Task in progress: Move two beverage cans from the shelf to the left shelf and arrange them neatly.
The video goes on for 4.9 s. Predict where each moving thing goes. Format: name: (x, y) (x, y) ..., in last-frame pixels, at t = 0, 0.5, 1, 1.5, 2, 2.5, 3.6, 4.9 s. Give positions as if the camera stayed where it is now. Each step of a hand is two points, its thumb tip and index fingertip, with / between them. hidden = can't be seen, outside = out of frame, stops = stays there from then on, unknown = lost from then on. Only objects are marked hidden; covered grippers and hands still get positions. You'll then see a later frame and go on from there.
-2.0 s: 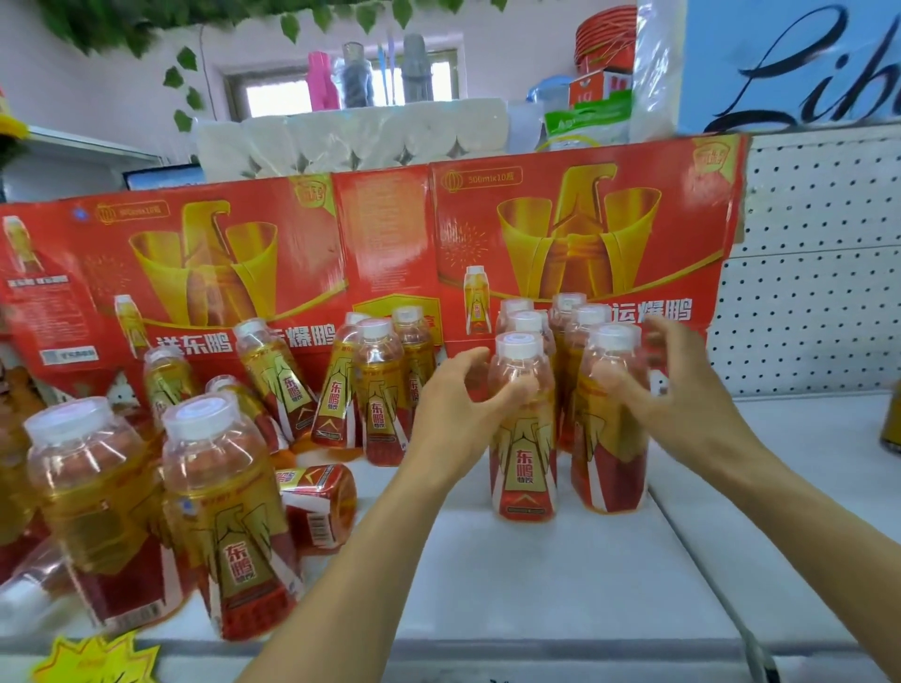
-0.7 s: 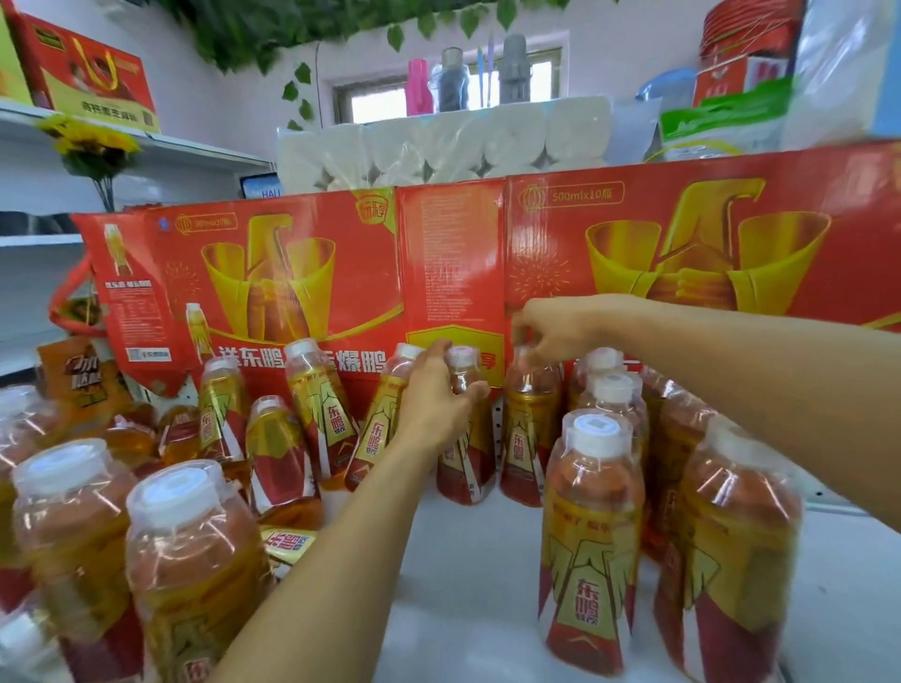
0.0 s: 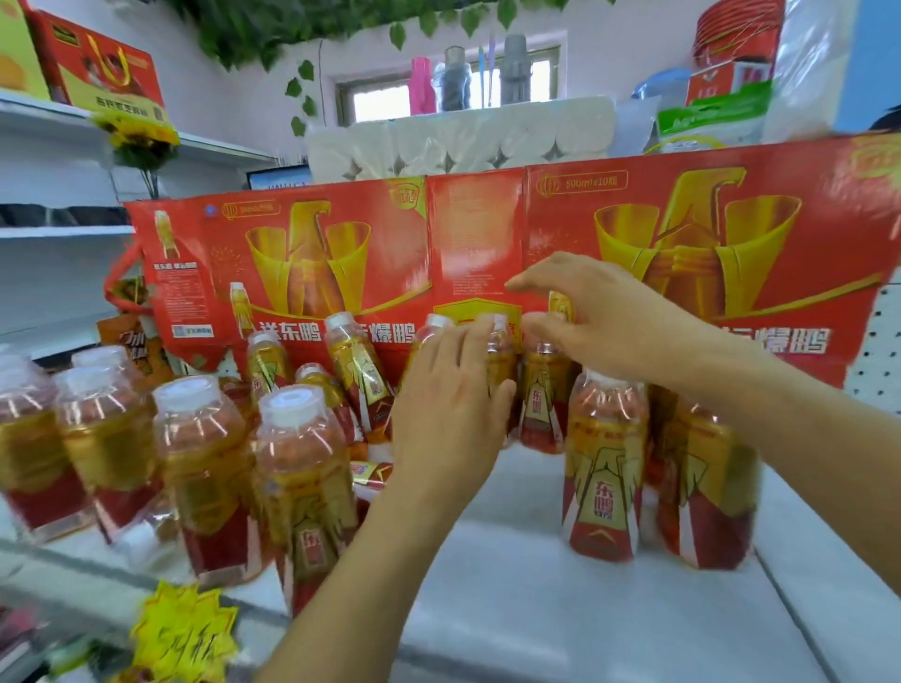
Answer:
gold and red drink bottle: (208, 479) (212, 485) (216, 492) (485, 509) (520, 449) (533, 434) stops
gold and red drink bottle: (306, 493) (306, 493) (355, 510) (620, 527) (703, 507) (707, 515) (692, 512) (692, 512)
gold and red drink bottle: (369, 482) (369, 482) (369, 482) (369, 482) (369, 482) (369, 482) (398, 456) (459, 411)
gold and red drink bottle: (360, 373) (360, 373) (360, 373) (360, 373) (360, 373) (360, 373) (343, 364) (341, 367)
left hand: (513, 381)/(489, 314) (235, 462)/(169, 381) (250, 500)/(210, 425) (521, 528)/(478, 432) (555, 459)/(511, 387) (527, 484)/(494, 404) (353, 371)/(350, 341) (404, 350)/(389, 318)
right hand: (520, 315)/(503, 279) (261, 493)/(339, 372) (296, 514)/(359, 436) (567, 525)/(631, 445) (669, 506)/(724, 437) (678, 481)/(754, 395) (343, 479)/(372, 398) (431, 363)/(447, 321)

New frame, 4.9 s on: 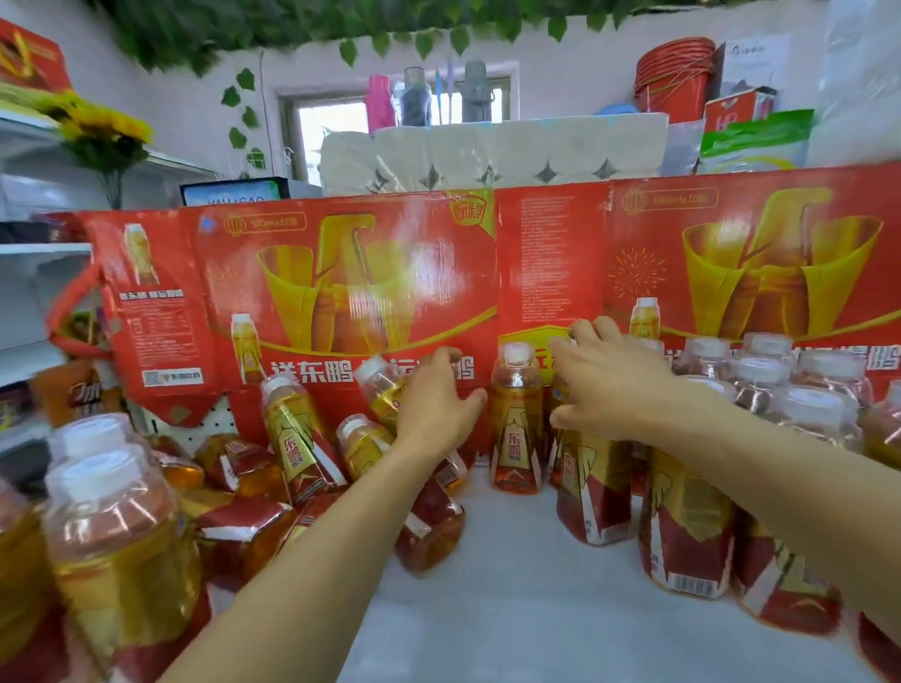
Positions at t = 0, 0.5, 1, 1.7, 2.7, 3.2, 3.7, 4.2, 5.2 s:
gold and red drink bottle: (517, 418) (521, 429) (522, 437) (521, 418) (521, 418) (521, 418) (521, 418) hidden hidden
gold and red drink bottle: (405, 415) (435, 431) (465, 433) (454, 452) (454, 452) (454, 452) (454, 452) (454, 452) hidden
gold and red drink bottle: (404, 496) (404, 496) (404, 496) (377, 484) (464, 545) (565, 522) (586, 499) (587, 509) (589, 522)
gold and red drink bottle: (124, 563) (124, 563) (124, 563) (124, 563) (75, 575) (410, 535) (500, 479) (503, 503) (503, 484)
gold and red drink bottle: (291, 617) (291, 617) (291, 617) (291, 617) (291, 617) (291, 617) (291, 617) (321, 573) (430, 472)
left hand: (483, 389)/(456, 352) (405, 374)/(386, 359) (458, 400)/(467, 338) (326, 507)/(326, 435) (151, 588)/(16, 496) (469, 548)/(389, 462) (534, 485)/(464, 424) (381, 611)/(328, 508) (452, 437)/(452, 369)
right hand: (546, 407)/(553, 355) (522, 387)/(507, 362) (511, 399)/(502, 351) (378, 521)/(414, 459) (411, 622)/(471, 533) (524, 592)/(596, 518) (558, 557)/(622, 494) (556, 526)/(624, 414) (522, 423)/(488, 375)

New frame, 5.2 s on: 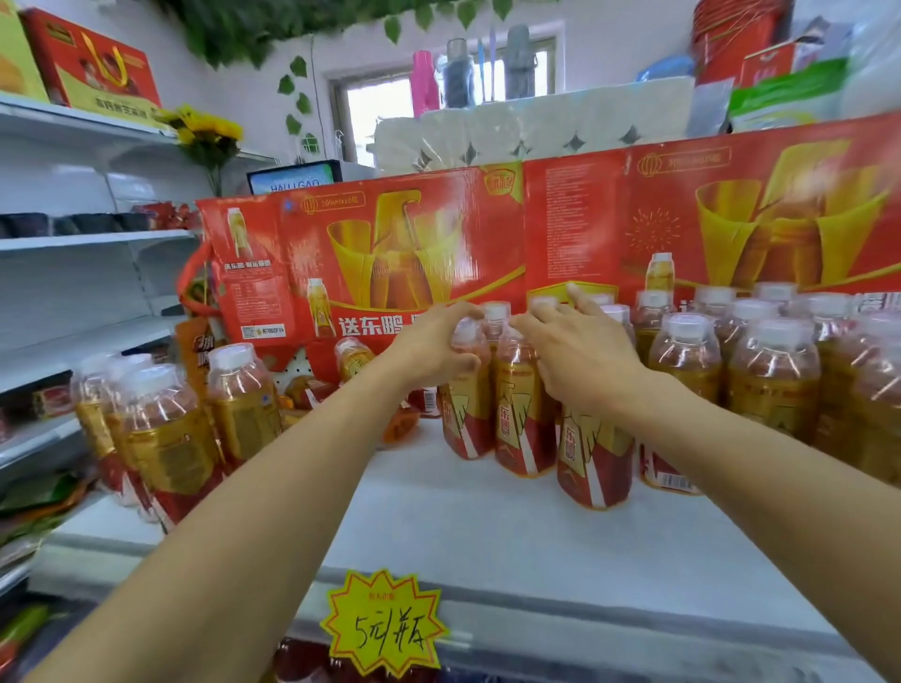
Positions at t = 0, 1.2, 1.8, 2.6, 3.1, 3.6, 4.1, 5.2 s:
gold and red drink bottle: (172, 444) (172, 444) (172, 444) (218, 457) (499, 445) (618, 458) (615, 472) (615, 472)
gold and red drink bottle: (244, 408) (244, 408) (244, 408) (277, 449) (571, 467) (734, 472) (700, 477) hidden
gold and red drink bottle: (358, 362) (358, 362) (358, 362) (358, 362) (358, 362) (358, 362) (358, 362) (390, 401)
left hand: (483, 361)/(484, 311) (453, 409)/(429, 337) (168, 435)/(112, 370) (238, 436)/(190, 351) (522, 421)/(477, 323) (667, 436)/(606, 325) (448, 370)/(424, 332) (414, 383)/(408, 342)
right hand: (537, 349)/(511, 314) (498, 379)/(485, 336) (210, 393)/(225, 333) (249, 406)/(280, 339) (549, 400)/(583, 325) (695, 404)/(725, 330) (488, 300)/(486, 248) (363, 333)/(373, 319)

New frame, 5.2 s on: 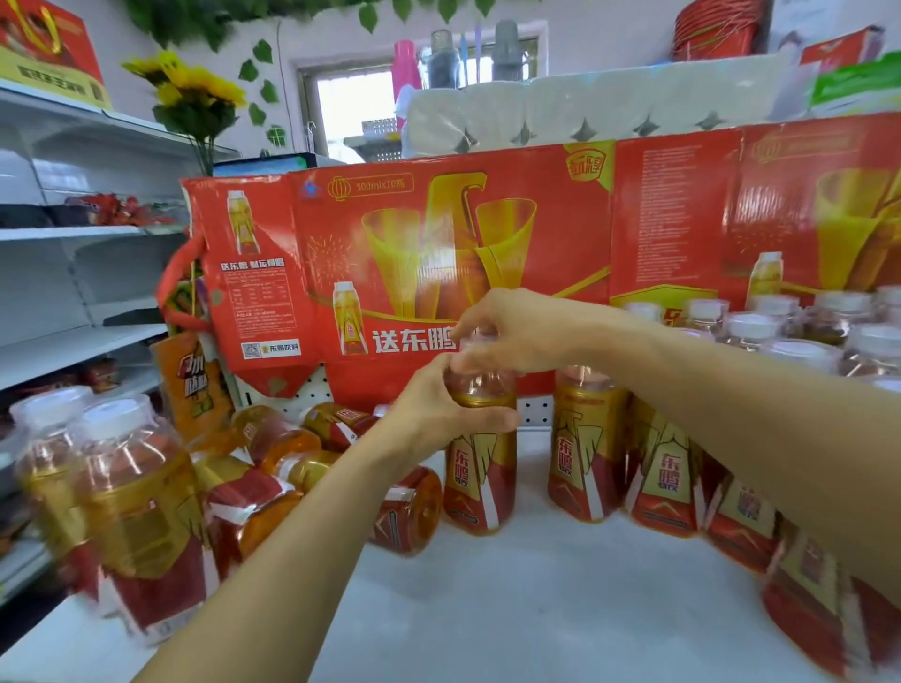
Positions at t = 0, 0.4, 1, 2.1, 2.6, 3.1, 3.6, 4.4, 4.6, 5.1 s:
gold and red drink bottle: (480, 444) (566, 471) (619, 479) (619, 479) (619, 479) (619, 479) (619, 479) (619, 479) (619, 479) hidden
gold and red drink bottle: hidden hidden (448, 422) (534, 379) (538, 383) (531, 368) stops
gold and red drink bottle: (59, 493) (59, 493) (59, 493) (59, 493) (59, 493) (59, 493) (59, 493) (101, 542) (207, 542) (522, 523)
gold and red drink bottle: (141, 518) (141, 518) (141, 518) (141, 518) (141, 518) (141, 518) (141, 518) (210, 544) (311, 545) (637, 538)
left hand: (524, 421)/(492, 363) (528, 470)/(539, 424) (419, 445)/(409, 392) (549, 341)/(540, 308) (544, 334)/(537, 291) (465, 457)/(436, 382) (45, 506)/outside (138, 559)/(99, 490) (242, 557)/(201, 485) (560, 553)/(516, 481)
right hand: (448, 355)/(448, 334) (533, 398)/(516, 380) (538, 356)/(538, 349) (580, 355)/(563, 328) (565, 325)/(547, 306) (485, 405)/(464, 365) (110, 525)/(185, 393) (117, 552)/(192, 447) (229, 560)/(298, 443) (614, 529)/(640, 421)

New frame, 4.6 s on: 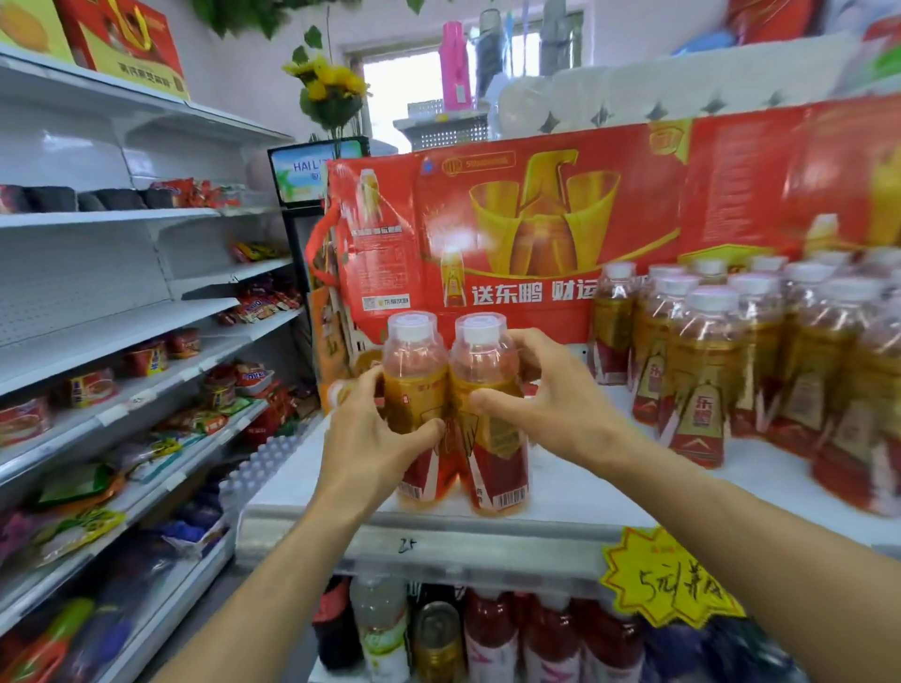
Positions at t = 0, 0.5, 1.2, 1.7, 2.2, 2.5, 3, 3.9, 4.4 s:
gold and red drink bottle: (418, 408) (638, 401) (660, 399) stops
gold and red drink bottle: (489, 413) (726, 409) (761, 430) stops
gold and red drink bottle: (392, 406) (392, 406) (392, 406) (396, 419) (404, 416) (422, 392) (445, 389) (496, 370) (542, 348)
gold and red drink bottle: (521, 402) (521, 402) (521, 402) (473, 408) (478, 393) (499, 376) (535, 377) (560, 370) (595, 353)
left hand: (442, 419)/(410, 372) (668, 420)/(633, 374) (569, 404)/(541, 361) (358, 375)/(340, 385) (371, 362)/(361, 373) (414, 324)/(408, 305) (472, 325)/(471, 293) (524, 345)/(528, 289) (558, 330)/(553, 275)
right hand: (469, 398)/(484, 341) (718, 387)/(733, 323) (647, 341)/(646, 272) (445, 421)/(462, 376) (442, 406)/(461, 358) (453, 362)/(487, 323) (511, 338)/(510, 294) (551, 336)/(547, 292) (591, 324)/(587, 290)

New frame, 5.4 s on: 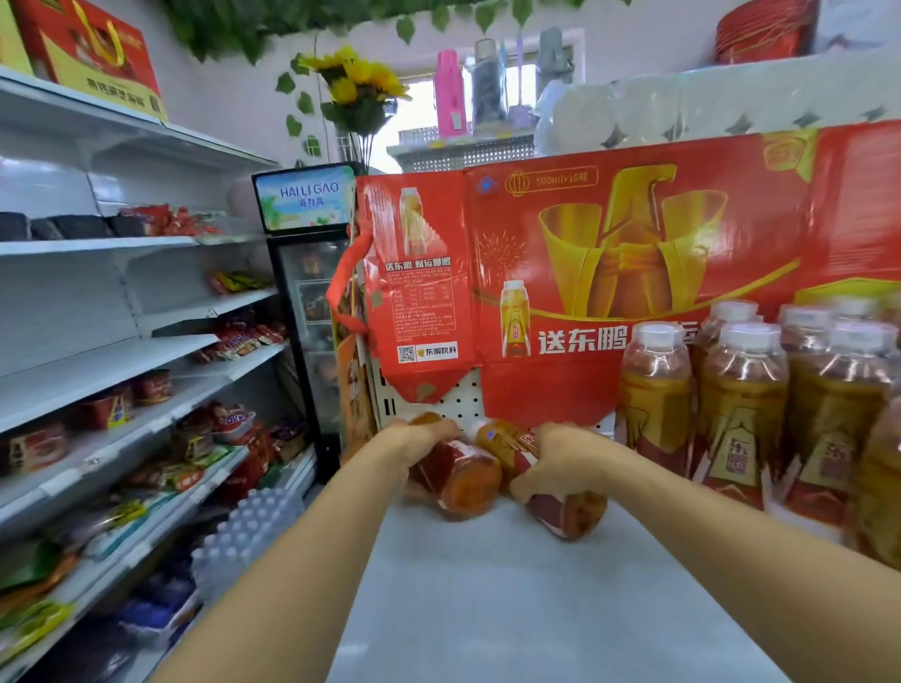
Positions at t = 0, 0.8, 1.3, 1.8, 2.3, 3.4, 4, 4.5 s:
gold and red drink bottle: (655, 401) (655, 401) (655, 401) (655, 401) (655, 401) (595, 427) (587, 428) (576, 421)
gold and red drink bottle: (450, 468) (456, 441) (451, 445) (442, 445) (442, 438) (457, 445) (457, 445) (450, 420)
gold and red drink bottle: (542, 476) (530, 447) (536, 452) (523, 449) (517, 430) (518, 433) (517, 427) (510, 424)
left hand: (475, 431)/(428, 437) (455, 483)/(459, 403) (480, 411)/(459, 361) (476, 427)/(458, 362) (465, 423)/(461, 361) (535, 416)/(530, 322) (509, 422)/(395, 322) (516, 466)/(428, 392)
right hand: (517, 495)/(539, 478) (500, 482)/(545, 420) (496, 452)/(537, 424) (513, 509)/(524, 441) (512, 487)/(519, 424) (578, 362)/(553, 350) (564, 443)/(615, 347) (539, 466)/(587, 413)

